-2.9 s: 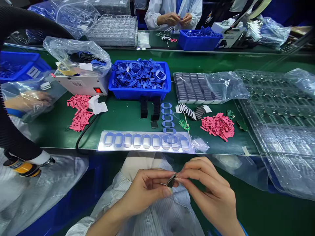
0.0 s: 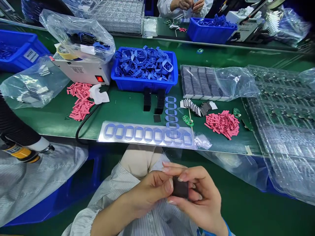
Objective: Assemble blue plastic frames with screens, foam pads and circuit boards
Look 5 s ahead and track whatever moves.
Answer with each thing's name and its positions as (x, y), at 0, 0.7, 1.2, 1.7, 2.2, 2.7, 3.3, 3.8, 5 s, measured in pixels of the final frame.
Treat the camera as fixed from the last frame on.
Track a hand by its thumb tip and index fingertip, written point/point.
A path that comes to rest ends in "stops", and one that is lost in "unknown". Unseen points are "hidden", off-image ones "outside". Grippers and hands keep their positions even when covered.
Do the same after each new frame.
dark square LCD screen: (180, 187) (178, 181) (178, 182) (179, 184) (170, 166) (172, 164) (188, 149) (199, 127) hidden
left hand: (175, 184)/(197, 194) (187, 204)/(181, 175) (188, 204)/(181, 177) (190, 209)/(184, 178) (178, 182)/(171, 160) (183, 181)/(173, 152) (184, 163)/(188, 131) (167, 63)/(171, 62) (176, 156)/(175, 142)
right hand: (170, 199)/(178, 183) (187, 172)/(185, 175) (188, 174)/(187, 177) (186, 175)/(185, 181) (207, 140)/(207, 142) (202, 151)/(198, 142) (187, 153)/(187, 142) (201, 129)/(199, 125) (202, 151)/(202, 140)

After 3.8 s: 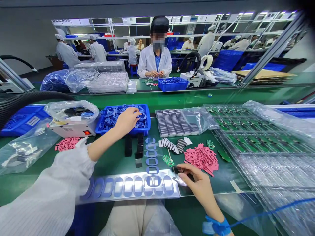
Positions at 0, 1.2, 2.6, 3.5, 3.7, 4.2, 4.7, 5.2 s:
dark square LCD screen: (177, 170) hidden (134, 224) (129, 229) (133, 231) outside outside outside
blue plastic watch frame: hidden (142, 218) (133, 225) (129, 230) (133, 232) outside outside outside
white square pad with tab: hidden hidden hidden (193, 139) (187, 148) (150, 230) outside outside
left hand: (140, 119)/(143, 117) (138, 221)/(141, 200) (129, 229)/(136, 209) (123, 232)/(132, 211) (126, 235)/(138, 212) outside outside outside
right hand: (179, 172)/(177, 167) (171, 207)/(170, 192) (186, 160)/(187, 158) (191, 137)/(194, 139) (185, 149)/(188, 148) (147, 235)/outside outside/(141, 235) outside

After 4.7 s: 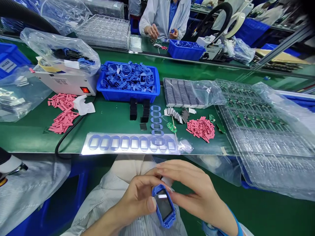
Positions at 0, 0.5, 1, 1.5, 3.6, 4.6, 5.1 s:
dark square LCD screen: (164, 205) (166, 206) (164, 206) (162, 199) (69, 218) (12, 225) outside
blue plastic watch frame: (164, 206) (166, 207) (164, 207) (163, 201) (68, 220) (42, 185) outside
white square pad with tab: (162, 178) (166, 176) (171, 175) hidden (118, 180) (64, 176) (37, 181)
left hand: (156, 203)/(169, 191) (161, 203)/(172, 194) (152, 196)/(169, 192) (153, 188)/(167, 187) (50, 223)/(84, 202) (37, 177)/(42, 172) outside/(12, 211)
right hand: (165, 189)/(158, 174) (168, 187)/(160, 175) (171, 194)/(161, 177) (171, 194)/(164, 175) (122, 185)/(109, 174) (63, 176)/(58, 178) (39, 175)/(31, 181)

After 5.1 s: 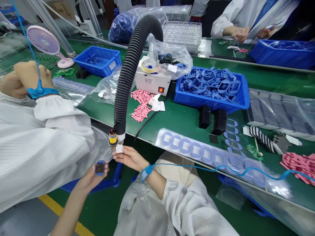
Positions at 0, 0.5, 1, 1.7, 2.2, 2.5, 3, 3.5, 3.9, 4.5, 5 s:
dark square LCD screen: (100, 168) (120, 171) (143, 174) (229, 209) (252, 219) (257, 218) (264, 215) (266, 214) (254, 206) hidden hidden
blue plastic watch frame: (100, 168) (120, 171) (143, 174) (230, 210) (252, 220) (258, 218) (264, 216) (266, 215) (254, 206) (249, 206) (245, 202)
white square pad with tab: (119, 149) (121, 168) (193, 190) (287, 220) (311, 229) outside (306, 213) (303, 209) (306, 222) (251, 206) (246, 200)
right hand: (121, 145)/(116, 147) (122, 170)/(117, 168) (205, 196)/(184, 178) outside/(261, 203) outside/(283, 210) outside/(292, 210) outside/(287, 201) outside/(290, 201) outside/(296, 206) (255, 218)/(263, 213) outside/(250, 202)

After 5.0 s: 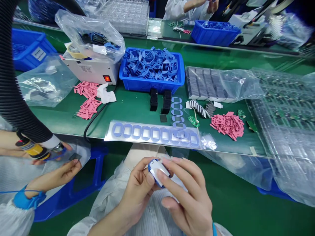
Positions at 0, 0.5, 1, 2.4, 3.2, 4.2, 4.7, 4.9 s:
blue plastic watch frame: (158, 172) (162, 172) (164, 172) (164, 169) (168, 170) (172, 173) stops
white square pad with tab: (159, 171) (162, 171) (164, 171) (164, 168) (168, 169) (171, 172) stops
small pink strip: hidden hidden hidden (175, 173) (174, 179) (176, 183) (178, 176) (180, 177)
left hand: (154, 173)/(159, 161) (158, 168)/(160, 159) (160, 168)/(163, 159) (159, 166)/(165, 158) (163, 166)/(168, 157) (165, 169)/(171, 159) (165, 169)/(168, 156) (167, 174)/(168, 158)
right hand: (167, 204)/(158, 173) (219, 125)/(221, 127) (216, 124)/(216, 127) (187, 168)/(179, 171) (196, 192)/(177, 185) (188, 196)/(182, 194) (188, 186)/(187, 171) (176, 184)/(181, 166)

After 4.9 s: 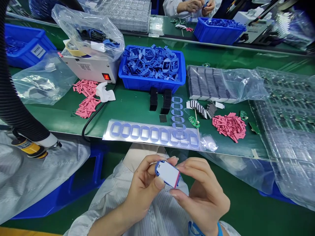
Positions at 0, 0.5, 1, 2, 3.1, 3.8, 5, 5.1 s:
blue plastic watch frame: (167, 174) (168, 174) (166, 175) (178, 166) (179, 170) (176, 161) (81, 159) (73, 168)
blue oval faceplate: (180, 134) (180, 134) (180, 134) (180, 134) hidden (220, 140) (92, 151) (84, 152)
left hand: (164, 177)/(165, 160) (167, 181)/(165, 162) (164, 184)/(169, 164) (177, 169)/(183, 161) (180, 172)/(181, 165) (178, 162)/(179, 153) (78, 158)/(79, 153) (72, 167)/(72, 160)
right hand: (173, 188)/(179, 169) (173, 185)/(177, 169) (170, 184)/(175, 170) (216, 161)/(211, 155) (182, 144)/(177, 134) (220, 145)/(212, 130) (90, 149)/(85, 151) (83, 150)/(77, 153)

